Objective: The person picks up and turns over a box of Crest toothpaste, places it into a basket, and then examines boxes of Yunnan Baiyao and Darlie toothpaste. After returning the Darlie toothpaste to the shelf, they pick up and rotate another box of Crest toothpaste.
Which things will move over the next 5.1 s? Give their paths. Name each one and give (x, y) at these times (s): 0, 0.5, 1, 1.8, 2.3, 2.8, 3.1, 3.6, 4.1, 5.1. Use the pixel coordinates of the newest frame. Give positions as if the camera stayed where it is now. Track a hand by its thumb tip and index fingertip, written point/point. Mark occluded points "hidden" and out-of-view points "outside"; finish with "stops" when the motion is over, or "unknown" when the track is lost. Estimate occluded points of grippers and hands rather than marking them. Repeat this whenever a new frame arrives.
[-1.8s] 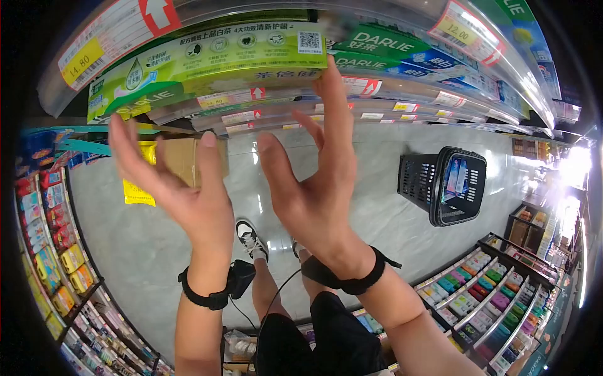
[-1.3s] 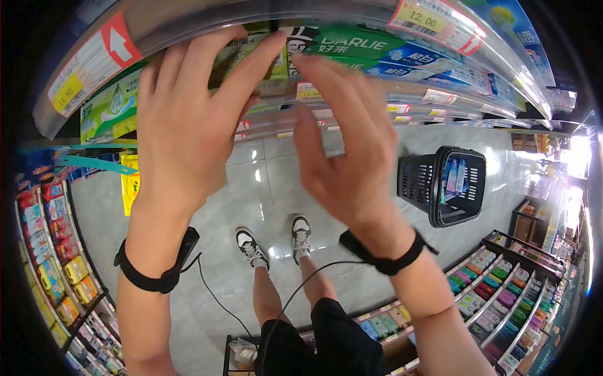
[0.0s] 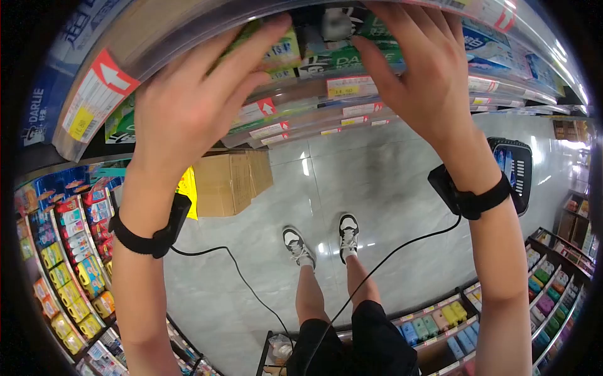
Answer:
lime green Darlie tea toothpaste box: (203, 70) (223, 58) (212, 60) (203, 58) (208, 54) (210, 53) (201, 75) (201, 75) (201, 75) (203, 67)
green and blue Darlie toothpaste box: (424, 33) (431, 41) (423, 35) (425, 38) (424, 37) (417, 40) (410, 25) (405, 24) (412, 20) (413, 26)
left hand: (251, 75)/(275, 28) (232, 84)/(224, 21) (221, 84)/(209, 25) (205, 92)/(168, 55) (209, 92)/(167, 56) (201, 98)/(166, 51) (207, 155)/(174, 99) (211, 160)/(145, 117) (181, 155)/(135, 119) (228, 87)/(202, 37)
right hand: (374, 44)/outside (386, 39)/outside (380, 37)/outside (353, 45)/outside (357, 49)/outside (351, 50)/outside (332, 52)/(337, 4) (299, 52)/(312, 15) (308, 46)/(306, 19) (363, 49)/outside

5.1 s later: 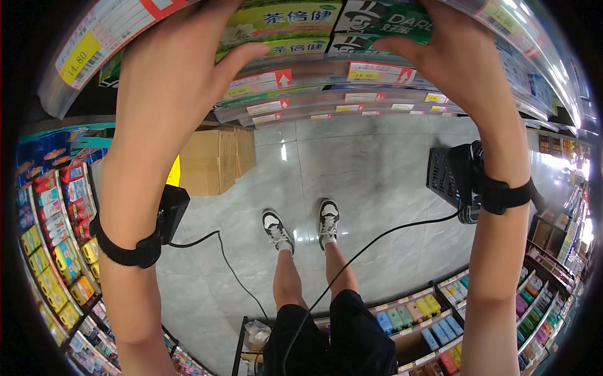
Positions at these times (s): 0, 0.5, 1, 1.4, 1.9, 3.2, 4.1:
lime green Darlie tea toothpaste box: (231, 23) (247, 25) (241, 28) (253, 29) (257, 37) hidden hidden
green and blue Darlie toothpaste box: (443, 30) (455, 40) (457, 50) (442, 57) (436, 55) hidden hidden
left hand: (256, 49)/outside (260, 41)/outside (271, 49)/(229, 5) (281, 56)/(243, 13) (280, 48)/(247, 26) (221, 303)/(216, 296) (378, 232)/(366, 231)
right hand: (398, 41)/outside (399, 41)/outside (393, 40)/(408, 14) (391, 46)/(409, 36) (392, 46)/(408, 41) (394, 349)/(394, 349) (445, 317)/(441, 316)

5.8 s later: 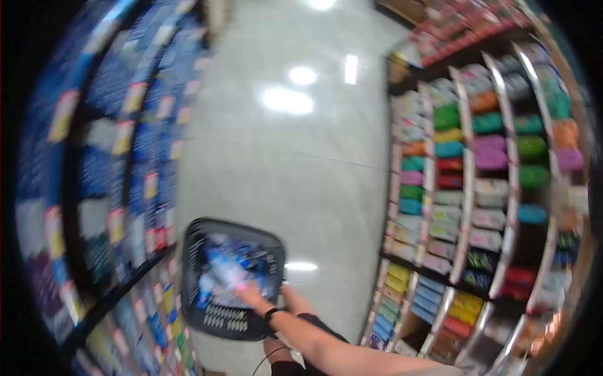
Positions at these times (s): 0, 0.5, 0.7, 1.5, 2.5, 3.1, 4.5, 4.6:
blue and pink Crest toothpaste box: hidden (255, 323) outside outside hidden hidden hidden hidden

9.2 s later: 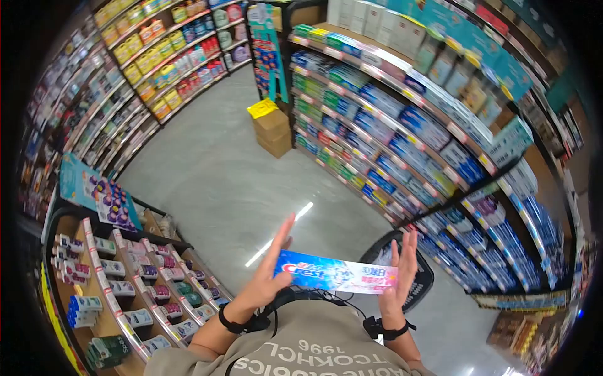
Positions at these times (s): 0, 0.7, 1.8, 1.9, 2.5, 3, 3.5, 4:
blue and pink Crest toothpaste box: (336, 274) (266, 227) (242, 185) (253, 181) (289, 129) (367, 142) (370, 124) (373, 92)
left hand: (290, 278)/(285, 220) (223, 221)/(235, 183) (217, 197)/(229, 166) (228, 193)/(241, 166) (257, 133)/(266, 118) (339, 116)/(342, 105) (339, 119)/(357, 91) (348, 74)/(354, 62)
right hand: (388, 292)/(410, 244) (317, 232)/(332, 192) (287, 168)/(285, 170) (299, 161)/(296, 164) (327, 146)/(332, 122) (380, 172)/(393, 152) (382, 150)/(399, 134) (385, 125)/(417, 120)

